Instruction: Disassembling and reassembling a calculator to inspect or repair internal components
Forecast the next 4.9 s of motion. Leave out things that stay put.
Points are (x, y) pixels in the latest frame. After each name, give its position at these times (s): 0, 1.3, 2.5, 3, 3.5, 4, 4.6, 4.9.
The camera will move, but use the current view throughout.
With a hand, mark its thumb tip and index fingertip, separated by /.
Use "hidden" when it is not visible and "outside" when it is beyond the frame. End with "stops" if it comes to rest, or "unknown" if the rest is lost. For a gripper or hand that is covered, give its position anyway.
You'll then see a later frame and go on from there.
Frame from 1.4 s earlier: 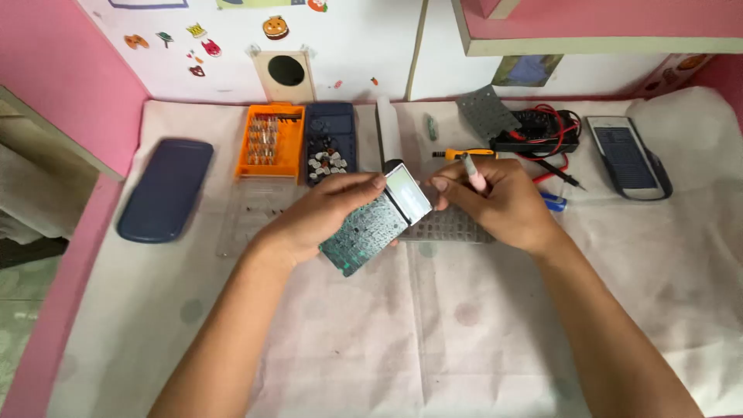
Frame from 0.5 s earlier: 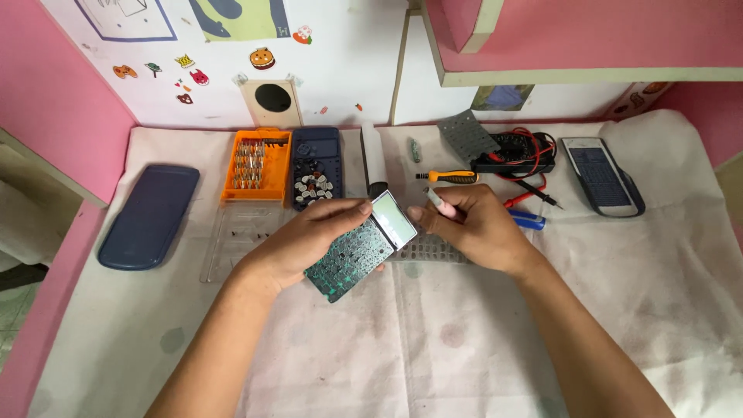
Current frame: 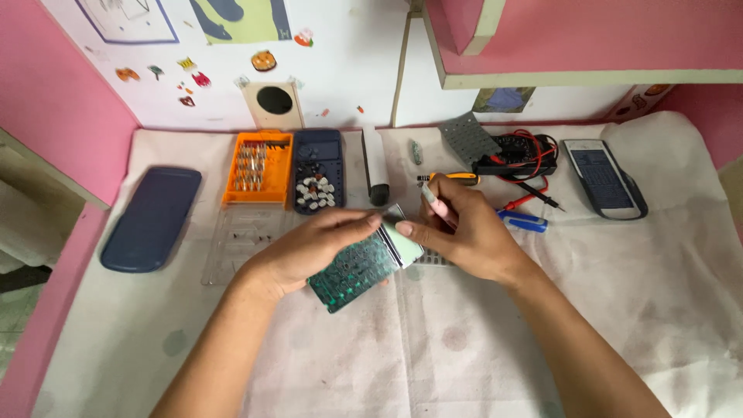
green calculator circuit board with LCD: (365, 261) (354, 245) (339, 246) (341, 248) (337, 247) (336, 248) (346, 276) (352, 246)
pink-handled brush: (438, 206) (482, 202) hidden hidden hidden hidden (424, 226) (441, 199)
left hand: (375, 217)/(398, 221) (368, 204)/(396, 203) (355, 201)/(386, 221) (357, 205)/(385, 216) (353, 201)/(374, 217) (354, 203)/(378, 218) (371, 217)/(392, 251) (314, 161)/(366, 208)
right hand: (403, 227)/(426, 221) (442, 191)/(459, 229) (422, 209)/(391, 211) (413, 219)/(388, 219) (412, 237)/(386, 240) (429, 222)/(399, 231) (384, 236)/(377, 230) (396, 217)/(395, 228)

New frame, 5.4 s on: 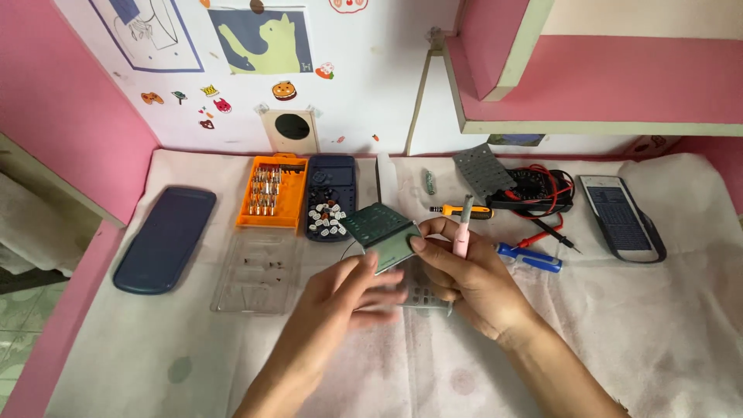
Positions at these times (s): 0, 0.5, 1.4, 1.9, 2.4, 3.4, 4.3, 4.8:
green calculator circuit board with LCD: (383, 233) (376, 186) (348, 187) (360, 185) (364, 183) (353, 181) (351, 183) (344, 180)
pink-handled brush: (462, 235) (507, 232) (427, 299) (449, 281) (449, 275) (433, 290) (430, 294) (447, 288)
left hand: (372, 254)/(397, 264) (386, 213)/(406, 216) (352, 198)/(390, 188) (365, 213)/(397, 196) (356, 206)/(410, 195) (348, 204)/(391, 186) (361, 208)/(396, 193) (361, 209)/(390, 194)
right hand: (417, 245)/(417, 239) (513, 193)/(469, 225) (384, 289)/(396, 287) (410, 264)/(414, 258) (420, 248)/(422, 247) (405, 275)/(403, 264) (395, 273)/(399, 268) (409, 262)/(416, 269)

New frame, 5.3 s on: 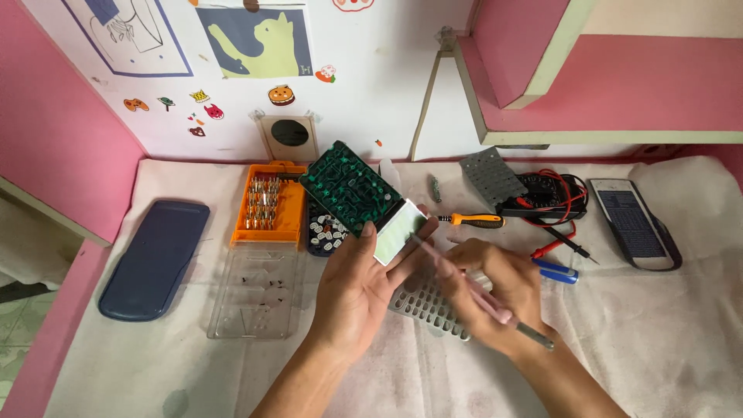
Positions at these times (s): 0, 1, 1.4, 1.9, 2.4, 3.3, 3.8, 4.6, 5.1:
green calculator circuit board with LCD: (362, 200) (367, 201) (367, 200) (368, 204) (375, 204) (368, 201) (377, 208) stops
pink-handled brush: (483, 296) (478, 297) (458, 314) (495, 302) (514, 298) (526, 287) (484, 304) (486, 297) (518, 283)
left hand: (372, 230)/(404, 216) (377, 228)/(411, 223) (378, 228)/(408, 218) (387, 233)/(390, 232) (396, 240)/(393, 230) (386, 233)/(390, 228) (386, 234)/(387, 242) (381, 234)/(398, 230) (387, 239)/(399, 230)
right hand: (443, 266)/(451, 272) (440, 267)/(448, 274) (414, 296)/(423, 295) (452, 272)/(461, 276) (467, 268)/(471, 280) (479, 256)/(482, 282) (442, 281)/(443, 280) (440, 271)/(445, 273) (477, 254)/(473, 249)

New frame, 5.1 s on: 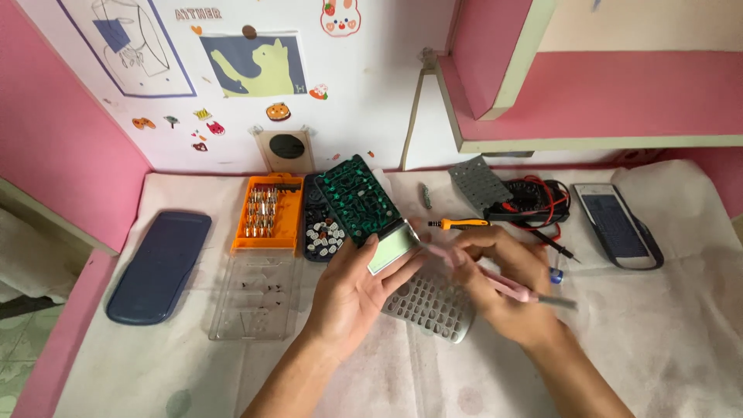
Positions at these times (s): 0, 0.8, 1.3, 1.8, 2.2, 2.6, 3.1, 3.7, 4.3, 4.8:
green calculator circuit board with LCD: (365, 211) (368, 212) (367, 208) (369, 211) (389, 218) (406, 222) (420, 236) (424, 245) stops
pink-handled brush: (497, 280) (454, 296) (452, 300) (459, 297) (478, 277) (484, 282) (499, 266) (500, 271) (496, 277) (490, 280)
left hand: (376, 242)/(387, 233) (359, 237)/(421, 218) (360, 231)/(418, 214) (362, 234)/(422, 223) (378, 243)/(429, 226) (405, 256)/(432, 237) (424, 278)/(429, 239) (421, 279)/(440, 259) (420, 282)/(436, 276) (419, 280)/(437, 272)
right hand: (459, 254)/(456, 249) (423, 273)/(422, 277) (419, 277)/(416, 281) (427, 279)/(423, 280) (436, 257)/(433, 254) (448, 263)/(440, 266) (453, 252)/(450, 246) (446, 260)/(442, 256) (443, 278)/(440, 269) (443, 282)/(437, 269)

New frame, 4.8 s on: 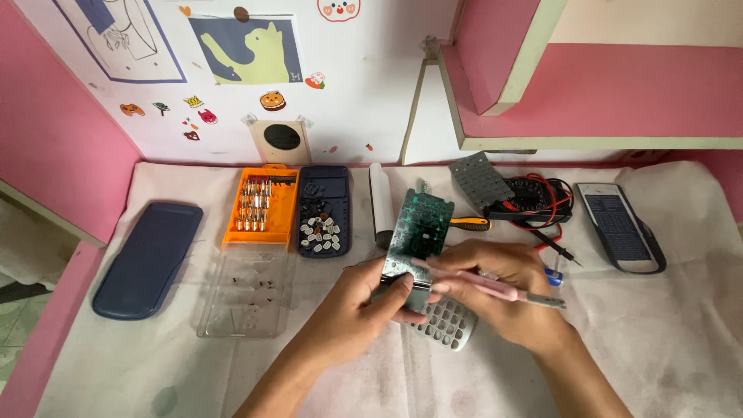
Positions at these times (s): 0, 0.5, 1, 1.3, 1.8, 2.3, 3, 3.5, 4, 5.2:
green calculator circuit board with LCD: (416, 248) (407, 240) (402, 237) (398, 234) (407, 241) (416, 249) (458, 209) (384, 304) (371, 335) (370, 304)
pink-handled brush: (488, 284) (495, 282) (502, 282) (508, 279) (498, 285) (506, 274) (503, 274) (500, 273) (505, 357) (442, 278)
gray calculator faceplate with key holes: (441, 320) (441, 320) (441, 320) (441, 320) (441, 320) (441, 320) (456, 326) (487, 252) (491, 322) (454, 294)
left hand: (414, 281)/(433, 273) (416, 285)/(423, 264) (406, 273)/(414, 256) (401, 267)/(414, 248) (413, 279)/(419, 266) (416, 283)/(422, 272) (446, 219)/(479, 230) (369, 309)/(361, 325) (362, 317)/(356, 322) (360, 318)/(355, 278)
right hand: (438, 285)/(433, 271) (440, 283)/(432, 278) (450, 280)/(451, 277) (456, 275)/(453, 269) (441, 290)/(442, 278) (449, 276)/(446, 270) (438, 298)/(441, 277) (502, 254)/(480, 237) (514, 340)/(484, 302) (407, 273)/(399, 283)

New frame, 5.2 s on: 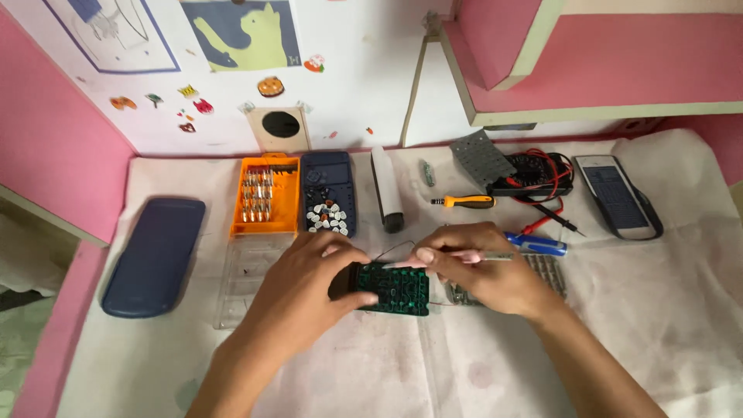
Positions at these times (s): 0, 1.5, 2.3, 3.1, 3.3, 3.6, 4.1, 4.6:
pink-handled brush: (455, 258) (413, 265) (467, 258) (446, 269) (432, 273) (429, 268) (455, 267) (441, 263)
right hand: (420, 255)/(412, 265) (382, 273)/(380, 267) (438, 272)/(434, 276) (413, 286)/(411, 287) (399, 288)/(396, 287) (397, 277)/(392, 280) (422, 285)/(414, 285) (410, 275)/(407, 282)

